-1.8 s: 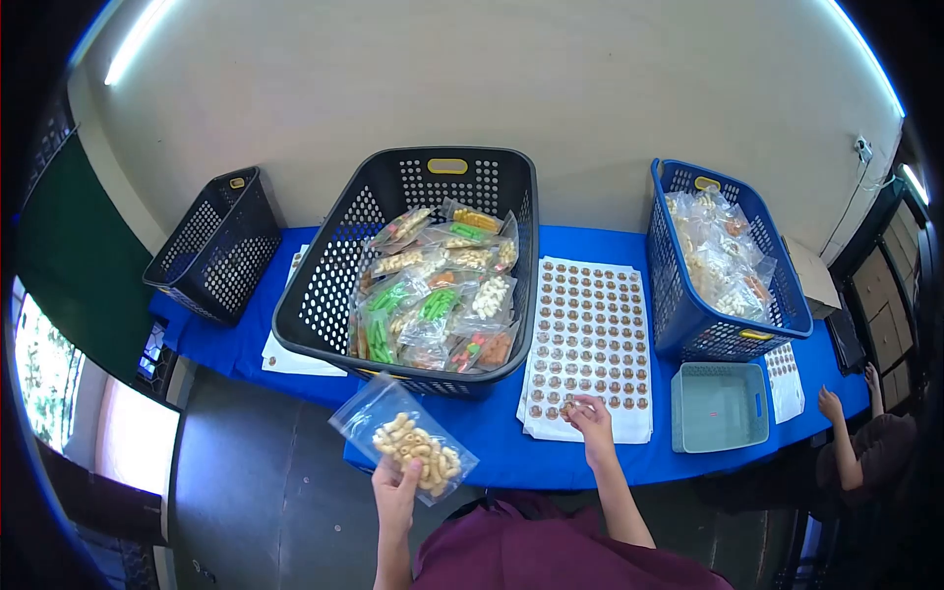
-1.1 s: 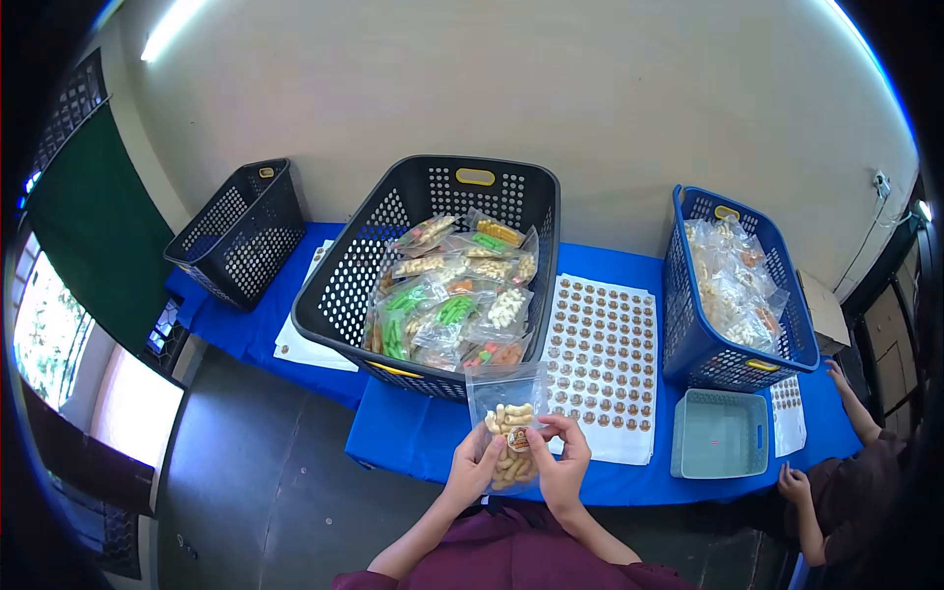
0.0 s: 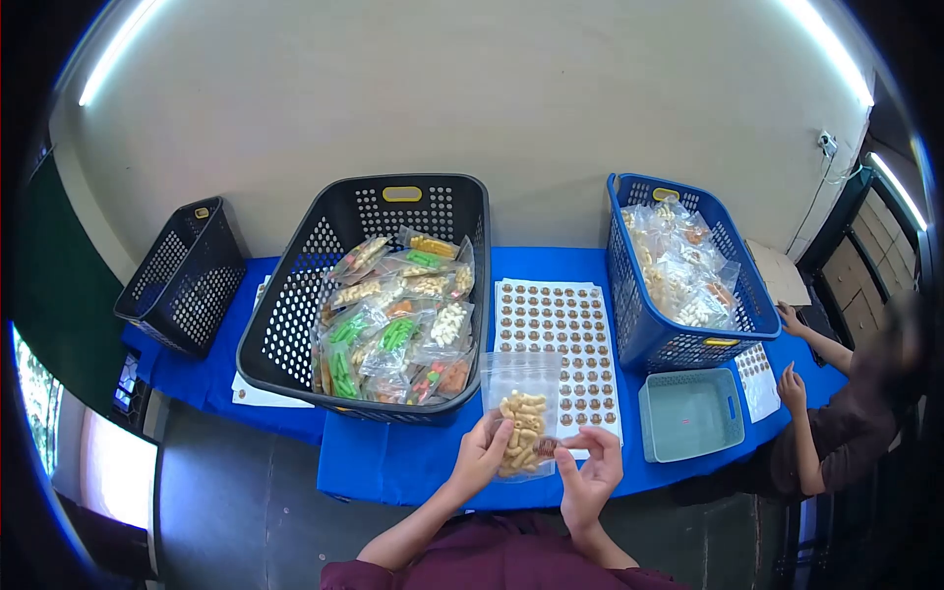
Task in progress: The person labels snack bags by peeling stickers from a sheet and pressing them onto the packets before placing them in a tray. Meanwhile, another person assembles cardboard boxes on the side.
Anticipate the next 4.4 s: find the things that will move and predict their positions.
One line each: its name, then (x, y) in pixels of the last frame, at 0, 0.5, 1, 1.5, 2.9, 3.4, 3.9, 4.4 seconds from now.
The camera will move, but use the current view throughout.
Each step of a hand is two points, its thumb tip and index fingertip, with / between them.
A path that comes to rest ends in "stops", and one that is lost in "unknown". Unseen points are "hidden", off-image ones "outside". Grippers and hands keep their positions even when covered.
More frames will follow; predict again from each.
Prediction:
clear bag of beige snacks: (521, 417) (544, 431) (552, 438) (553, 438) (583, 419) (657, 411) (694, 400) (723, 418)
round brown sticker: (547, 445) (549, 441) (567, 455) (556, 450) (578, 427) (658, 417) (694, 408) (724, 423)
left hand: (508, 423)/(512, 412) (531, 439)/(535, 425) (539, 441)/(543, 433) (548, 454)/(545, 431) (580, 435)/(570, 416) (657, 421)/(646, 408) (690, 405)/(686, 399) (724, 428)/(716, 415)
right hand: (557, 448)/(580, 431) (560, 443)/(579, 432) (579, 455)/(598, 448) (566, 452)/(584, 444) (578, 423)/(581, 411) (669, 408)/(659, 401) (701, 414)/(697, 408) (730, 420)/(721, 415)

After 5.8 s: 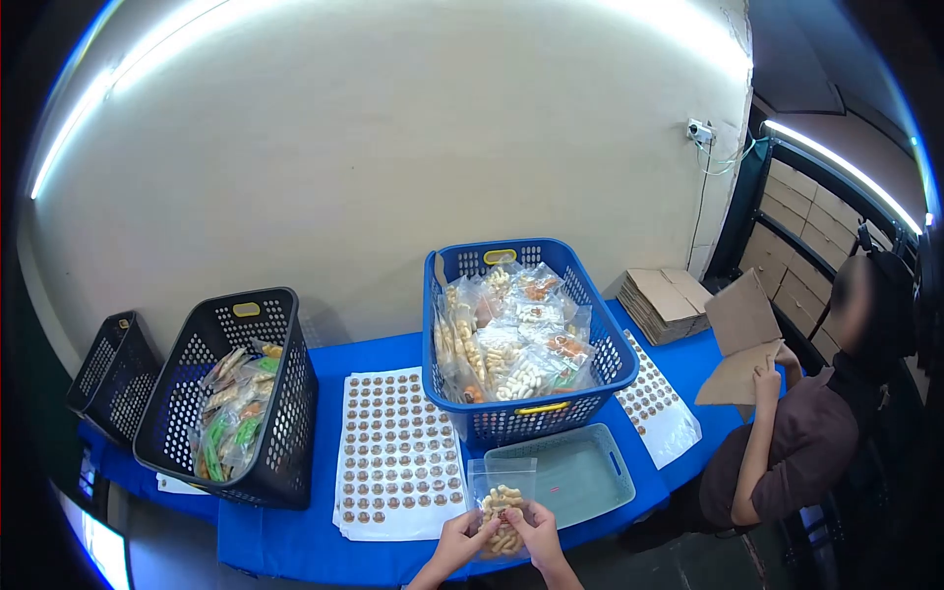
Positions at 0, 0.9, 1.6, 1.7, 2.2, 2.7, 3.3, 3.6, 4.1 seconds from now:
clear bag of beige snacks: (501, 509) (489, 506) (512, 507) (509, 507) (510, 507) (525, 515) (538, 514) (551, 514) (530, 521)
round brown sticker: (503, 516) (491, 513) (515, 515) (509, 516) (509, 515) (527, 523) (539, 520) (551, 522) (528, 529)
left hand: (495, 526)/(489, 520) (481, 511)/(478, 507) (501, 518)/(500, 510) (499, 514)/(498, 508) (500, 520)/(499, 509) (522, 531)/(518, 518) (530, 516)/(525, 523) (542, 514)/(540, 520) (515, 488)/(524, 490)
right hand: (510, 511)/(505, 506) (499, 518)/(495, 506) (513, 521)/(516, 504) (504, 526)/(511, 505) (518, 523)/(516, 509) (539, 510)/(532, 509) (546, 513)/(546, 509) (550, 524)/(557, 510) (541, 532)/(541, 519)

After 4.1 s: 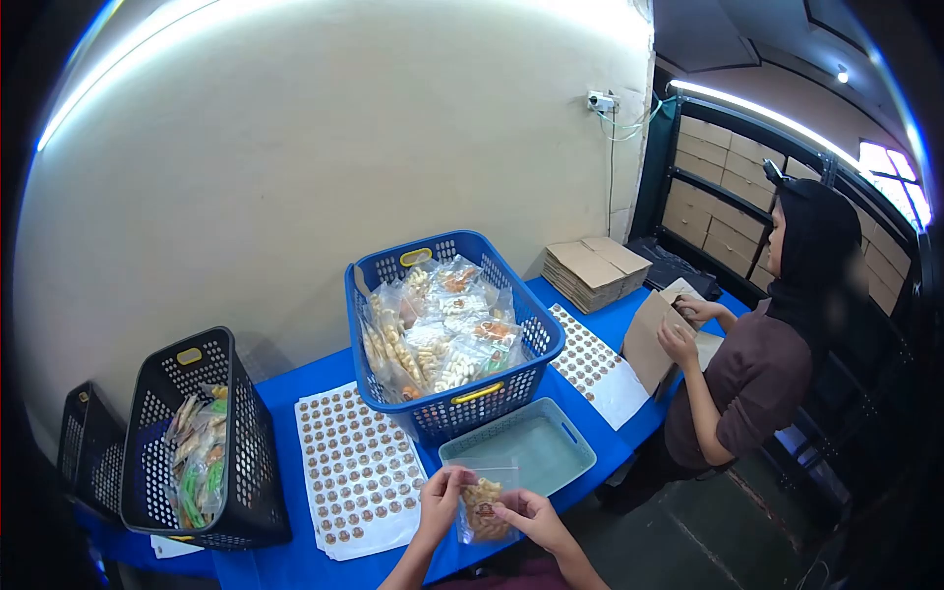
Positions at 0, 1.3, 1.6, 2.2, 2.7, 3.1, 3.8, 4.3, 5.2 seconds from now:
clear bag of beige snacks: (487, 503) (429, 497) (456, 521) (435, 502) (331, 510) (404, 519) (516, 454) (329, 372) (433, 361)
round brown sticker: (487, 510) hidden hidden hidden (331, 508) (400, 519) (514, 459) (349, 384) hidden
left hand: (462, 473)/(472, 474) (427, 464)/(434, 469) (458, 484)/(465, 475) (420, 479)/(421, 479) (266, 462)/(283, 475) (335, 469)/(370, 454) (484, 495)/(494, 491) (366, 402)/(374, 396) (246, 505)/(247, 495)
right hand: (500, 511)/(498, 499) (463, 509)/(461, 495) (477, 518)/(482, 512) (438, 505)/(454, 507) (455, 507)/(449, 494) (436, 531)/(428, 530) (516, 502)/(507, 519) (577, 496)/(569, 499) (505, 487)/(503, 499)

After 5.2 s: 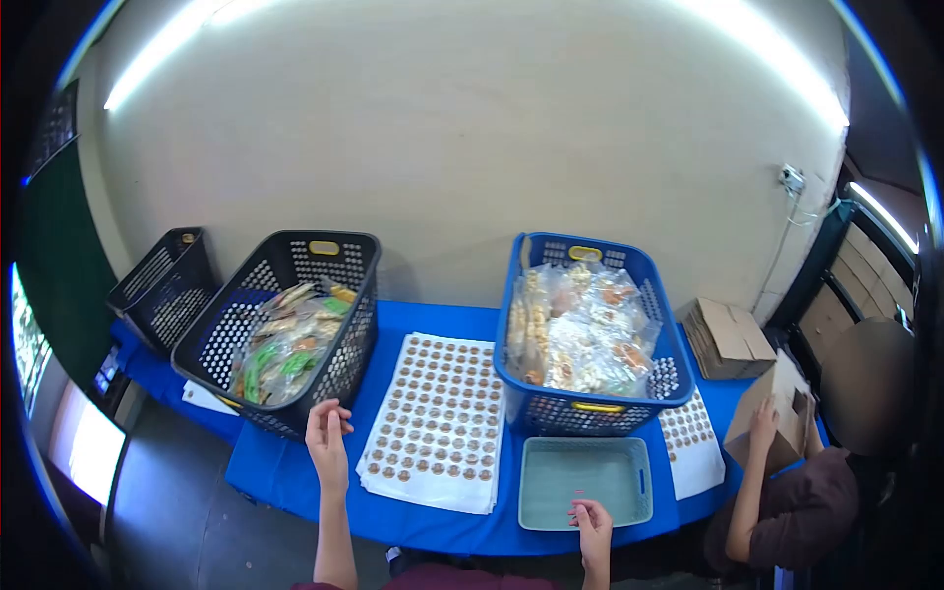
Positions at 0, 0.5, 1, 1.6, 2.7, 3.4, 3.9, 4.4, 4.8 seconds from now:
clear bag of green snack sticks: (252, 382) (252, 382) (252, 382) (252, 382) (331, 408) (343, 412) (271, 370) (261, 341) (263, 344)
left hand: (333, 412)/(339, 403) (260, 424)/(266, 419) (211, 341)/(213, 336) (258, 372)/(260, 355) (337, 456)/(340, 470) (316, 441)/(331, 418) (246, 371)/(256, 360) (239, 347)/(248, 338) (242, 351)/(250, 341)
right hand: (582, 504)/(573, 514) (471, 488)/(475, 471) (450, 495)/(460, 484) (413, 507)/(430, 499) (361, 461)/(364, 451) (336, 459)/(342, 452) (385, 457)/(387, 455) (403, 481)/(407, 469) (401, 481)/(404, 473)

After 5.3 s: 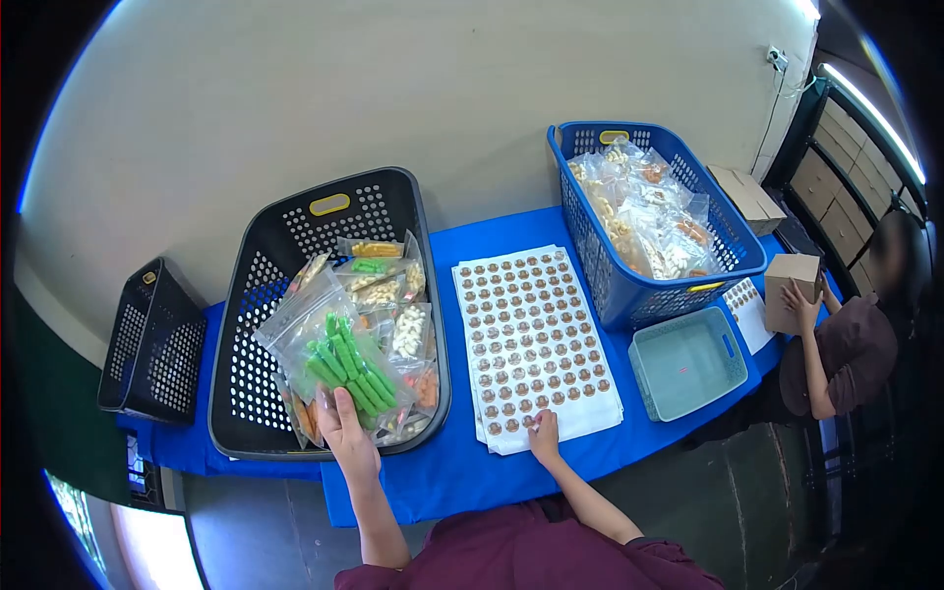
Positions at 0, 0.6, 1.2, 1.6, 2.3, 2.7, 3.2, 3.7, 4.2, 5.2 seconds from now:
clear bag of green snack sticks: (336, 355) (316, 362) (414, 353) (545, 372) (579, 371) (581, 369) (582, 374) (588, 363) stops
round brown sticker: (531, 422) (552, 419) (740, 304) (842, 268) (853, 267) (845, 266) (846, 265) (840, 258) (834, 262) (842, 252)
left hand: (336, 391)/(335, 370) (332, 394)/(326, 372) (481, 375)/(449, 342) (592, 390)/(566, 366) (615, 390)/(597, 366) (621, 392)/(601, 365) (612, 386)/(602, 370) (615, 376)/(604, 358) (616, 380)/(600, 354) (608, 358)/(599, 360)
right hand: (532, 429)/(536, 416) (537, 437)/(536, 427) (628, 359)/(624, 358) (677, 350)/(672, 347) (630, 372)/(633, 337) (630, 372)/(636, 335) (624, 377)/(636, 339) (625, 369)/(631, 331) (625, 357)/(614, 344) (619, 367)/(613, 344)

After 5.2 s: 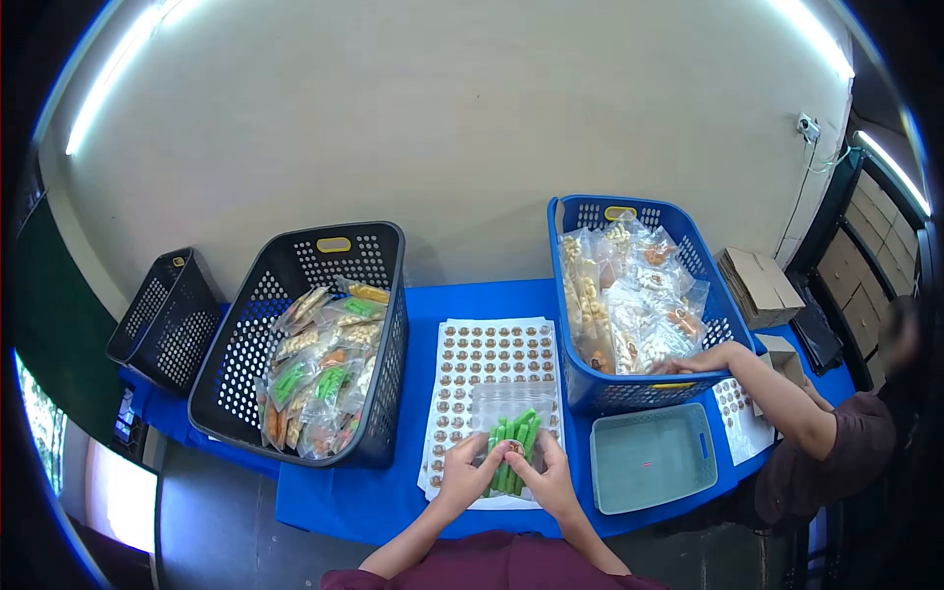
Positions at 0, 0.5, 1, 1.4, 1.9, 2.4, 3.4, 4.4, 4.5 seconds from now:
clear bag of green snack sticks: (512, 440) (514, 440) (517, 442) (520, 445) (519, 447) (516, 448) (492, 441) (520, 436) (517, 433)
round brown sticker: (512, 448) (517, 446) (512, 450) (517, 453) (518, 458) (515, 456) (490, 448) (517, 438) (514, 435)
left hand: (505, 444)/(501, 443) (515, 449)/(506, 448) (507, 446)/(501, 444) (504, 444)/(497, 454) (509, 450)/(504, 449) (514, 462)/(507, 451) (477, 442)/(480, 445) (511, 433)/(506, 433) (507, 431)/(503, 432)
right hand: (509, 455)/(516, 432) (524, 450)/(521, 438) (521, 443)/(517, 441) (531, 441)/(524, 442) (527, 446)/(522, 444) (516, 447)/(517, 440) (497, 458)/(496, 438) (520, 439)/(520, 426) (514, 442)/(516, 427)

